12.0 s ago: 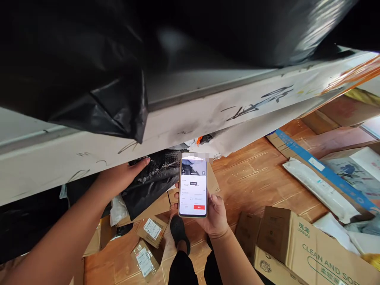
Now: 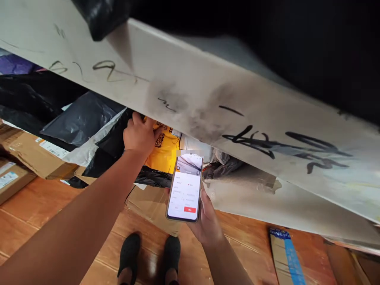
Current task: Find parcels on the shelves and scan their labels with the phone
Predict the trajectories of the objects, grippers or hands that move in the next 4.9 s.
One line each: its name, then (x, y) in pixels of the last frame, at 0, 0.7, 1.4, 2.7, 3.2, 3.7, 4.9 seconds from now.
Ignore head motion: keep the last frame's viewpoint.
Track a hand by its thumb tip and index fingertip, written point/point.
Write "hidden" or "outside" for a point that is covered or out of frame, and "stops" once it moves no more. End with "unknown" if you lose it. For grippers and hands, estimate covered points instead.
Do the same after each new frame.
smartphone: (185, 186) (169, 148) (169, 151) (168, 152) (173, 165) (172, 209) (183, 210)
yellow parcel with QR codes: (162, 148) (144, 145) (144, 146) (144, 147) (148, 146) (157, 148) hidden
left hand: (156, 125)/(150, 119) (142, 124)/(144, 113) stops
right hand: (202, 188)/(190, 172) (193, 141)/(177, 135) (175, 153)/(175, 137) (163, 167)/(172, 147) (170, 188)/(179, 158) (169, 234)/(176, 197) (184, 241)/(189, 200)

